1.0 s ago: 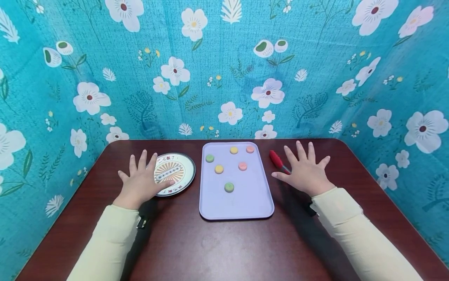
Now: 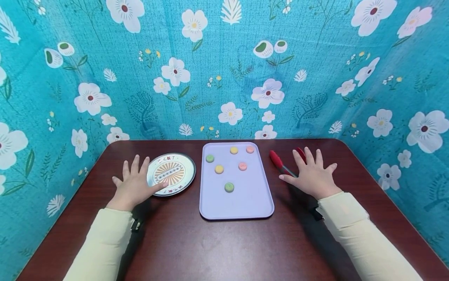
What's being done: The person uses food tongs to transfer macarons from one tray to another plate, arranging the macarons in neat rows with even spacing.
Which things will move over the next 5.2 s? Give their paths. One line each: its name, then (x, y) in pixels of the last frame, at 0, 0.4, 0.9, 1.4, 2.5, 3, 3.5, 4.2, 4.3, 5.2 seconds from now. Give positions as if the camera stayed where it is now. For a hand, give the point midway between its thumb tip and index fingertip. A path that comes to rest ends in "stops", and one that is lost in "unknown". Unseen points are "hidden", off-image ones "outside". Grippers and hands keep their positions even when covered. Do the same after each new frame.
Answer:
right hand: (294, 165) (297, 166) (301, 168) (304, 169) (306, 171) (305, 172) (304, 173) (303, 175) stops

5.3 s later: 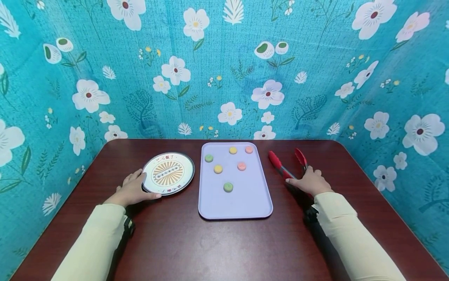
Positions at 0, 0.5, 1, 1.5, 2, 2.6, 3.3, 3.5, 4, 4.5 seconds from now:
red-tipped metal tongs: (297, 170) (297, 170) (296, 170) (297, 169) (294, 166) (287, 165) (280, 167) (277, 169) (274, 171) (270, 177)
right hand: (303, 178) (303, 178) (305, 177) (303, 175) (302, 173) (299, 173) (293, 174) (290, 177) (286, 179) (282, 184)

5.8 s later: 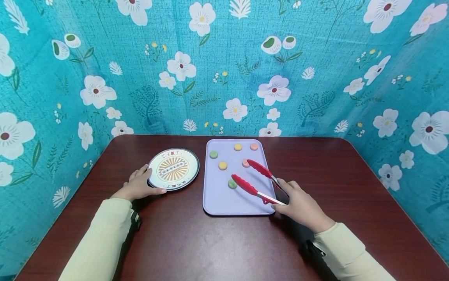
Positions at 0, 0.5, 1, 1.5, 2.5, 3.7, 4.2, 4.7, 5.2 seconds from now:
red-tipped metal tongs: (265, 186) (263, 190) (261, 193) (259, 195) (258, 195) (252, 180) (246, 174) (240, 170) (233, 165)
green macaron: (232, 183) (232, 183) (232, 183) (232, 183) (233, 183) (227, 167) (222, 162) (215, 158) (208, 154)
right hand: (279, 193) (277, 197) (275, 201) (273, 202) (272, 203) (266, 188) (260, 181) (253, 176) (247, 171)

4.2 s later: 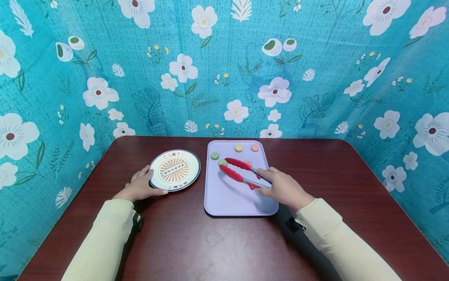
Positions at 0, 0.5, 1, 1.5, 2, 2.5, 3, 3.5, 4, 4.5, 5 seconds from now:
red-tipped metal tongs: (248, 175) (241, 170) (234, 165) (226, 162) (219, 160) (211, 159) (205, 159) (199, 160) (194, 161) (191, 164) (190, 165)
green macaron: (223, 162) (216, 158) (209, 154) (201, 151) (195, 150) (189, 149) (183, 150) (178, 151) (173, 154) (172, 156) (172, 157)
right hand: (261, 182) (254, 176) (248, 172) (239, 167) (231, 165) (225, 164) (218, 163) (213, 163) (207, 165) (205, 167) (203, 168)

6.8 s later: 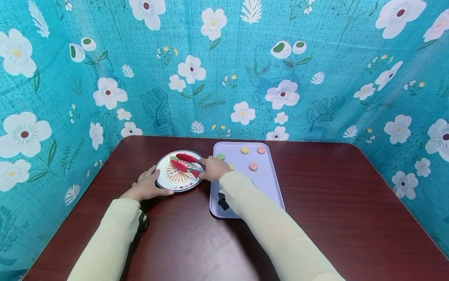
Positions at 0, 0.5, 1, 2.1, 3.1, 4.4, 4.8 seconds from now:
red-tipped metal tongs: (191, 165) (191, 165) (192, 166) (198, 161) (211, 152) (233, 156) (237, 159)
right hand: (202, 169) (202, 168) (203, 168) (210, 163) (225, 156) (246, 160) (250, 163)

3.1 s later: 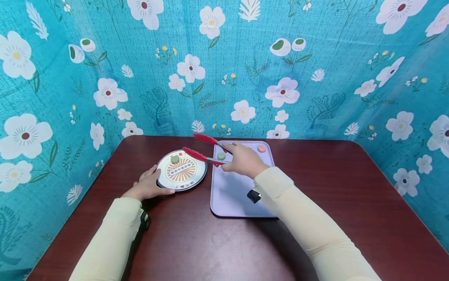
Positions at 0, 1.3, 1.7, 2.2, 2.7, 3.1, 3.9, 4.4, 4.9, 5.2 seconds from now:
red-tipped metal tongs: (211, 151) (233, 154) (237, 158) (241, 159) (243, 160) (243, 161) (241, 162) stops
right hand: (225, 155) (246, 159) (250, 162) (255, 164) (256, 165) (256, 166) (253, 165) (251, 164) stops

